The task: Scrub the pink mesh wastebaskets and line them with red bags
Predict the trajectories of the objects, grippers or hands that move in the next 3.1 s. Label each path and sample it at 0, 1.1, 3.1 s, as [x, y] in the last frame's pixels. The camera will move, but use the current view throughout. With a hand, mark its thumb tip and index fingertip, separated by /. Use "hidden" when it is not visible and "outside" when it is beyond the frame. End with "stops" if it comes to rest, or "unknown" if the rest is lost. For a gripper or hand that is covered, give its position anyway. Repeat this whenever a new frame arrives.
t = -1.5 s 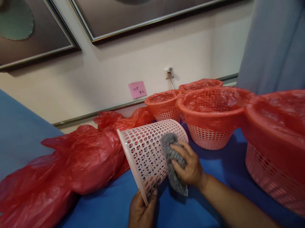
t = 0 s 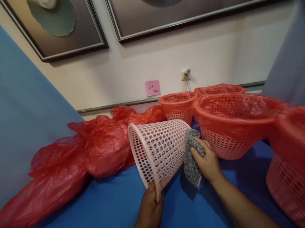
pale pink mesh wastebasket: [160, 151] [157, 143] [155, 144]
gray speckled scrubbing cloth: [192, 158] [173, 170] [174, 161]
left hand: [165, 189]/[168, 175] [168, 173]/[167, 162] [163, 185]/[168, 175]
right hand: [191, 151]/[191, 139] [177, 181]/[170, 164] [177, 174]/[175, 156]

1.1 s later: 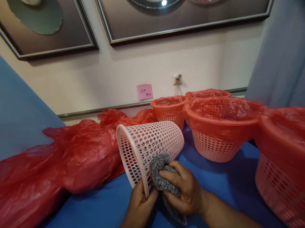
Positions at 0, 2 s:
gray speckled scrubbing cloth: [165, 179] [166, 169]
left hand: [160, 183]/[159, 170] [155, 197]/[160, 184]
right hand: [170, 191]/[161, 172] [169, 184]/[167, 163]

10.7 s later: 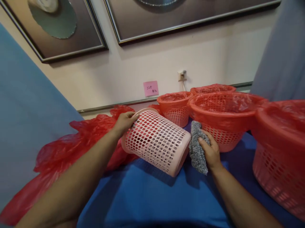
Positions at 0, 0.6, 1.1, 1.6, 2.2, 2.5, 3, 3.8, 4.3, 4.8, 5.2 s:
pale pink mesh wastebasket: [156, 141] [159, 133] [160, 132] [160, 131] [159, 129] stops
gray speckled scrubbing cloth: [198, 148] [199, 159] [197, 172] [190, 186] [190, 166] [185, 167] [185, 165] [190, 166] [191, 168] [191, 170] [190, 178]
left hand: [140, 114]/[140, 114] [170, 131]/[171, 125] [169, 131]/[170, 125] [169, 130]/[169, 124] [167, 132]/[168, 126] stops
right hand: [199, 139]/[199, 132] [199, 146]/[202, 136] [194, 157]/[192, 144] [187, 164]/[185, 152] [190, 152]/[190, 141] [184, 155]/[184, 144] [184, 153]/[184, 146] [188, 155]/[187, 147] [187, 159]/[188, 144] [188, 160]/[188, 146] [187, 163]/[186, 151]

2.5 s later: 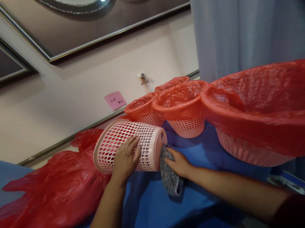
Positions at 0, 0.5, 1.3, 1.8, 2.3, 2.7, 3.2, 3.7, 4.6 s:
gray speckled scrubbing cloth: [171, 171] [171, 168] [175, 167] [172, 172] [174, 173] [176, 180] [178, 191] [170, 163] [171, 150]
left hand: [140, 147]/[140, 138] [141, 146]/[140, 138] [141, 146]/[141, 138] [141, 146]/[142, 138] [141, 147]/[142, 138] [141, 147]/[142, 139] [151, 147]/[144, 135] [156, 147]/[147, 134] [156, 145]/[148, 133]
right hand: [166, 160]/[163, 148] [167, 157]/[165, 149] [170, 158]/[167, 149] [167, 164]/[164, 149] [169, 164]/[165, 149] [170, 167]/[167, 154] [170, 178]/[165, 162] [166, 153]/[165, 142] [169, 144]/[168, 135]

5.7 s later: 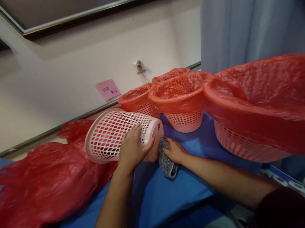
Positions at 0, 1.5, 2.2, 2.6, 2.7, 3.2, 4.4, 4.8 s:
gray speckled scrubbing cloth: [167, 158] [166, 160] [163, 164] [166, 145] [166, 152] [168, 154] [157, 164] [161, 156]
left hand: [152, 138]/[143, 126] [149, 136]/[143, 126] [149, 137]/[143, 127] [149, 137]/[143, 127] [149, 136]/[143, 127] [149, 136]/[144, 127] [147, 135]/[144, 127] [145, 135]/[144, 127]
right hand: [164, 149]/[162, 140] [163, 151]/[161, 141] [160, 160]/[158, 149] [165, 140]/[166, 134] [163, 145]/[164, 139] [164, 142]/[163, 137] [162, 170]/[151, 164] [162, 158]/[153, 149]

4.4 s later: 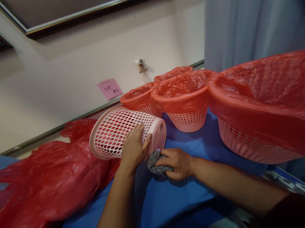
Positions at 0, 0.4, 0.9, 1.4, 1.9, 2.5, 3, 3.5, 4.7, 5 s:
pale pink mesh wastebasket: [128, 134] [127, 134] [127, 134] [127, 133] [126, 134] [127, 134] [125, 137] [130, 136] [114, 158] [137, 148]
gray speckled scrubbing cloth: [160, 163] [163, 155] [171, 149] [170, 153] [169, 144] [172, 151] [175, 161] [175, 158] [177, 153] [180, 152]
left hand: [149, 134]/[146, 126] [148, 134]/[146, 126] [148, 134]/[145, 126] [148, 134]/[146, 125] [148, 135]/[145, 126] [148, 136]/[145, 127] [147, 140]/[144, 129] [98, 133]/[98, 133] [147, 187]/[155, 166] [151, 174]/[153, 165]
right hand: [164, 169]/[154, 163] [165, 158]/[156, 149] [170, 144]/[166, 137] [166, 143]/[165, 137] [166, 138]/[164, 129] [169, 146]/[165, 138] [170, 157]/[162, 151] [171, 152]/[165, 145] [173, 148]/[168, 139] [175, 144]/[173, 134]

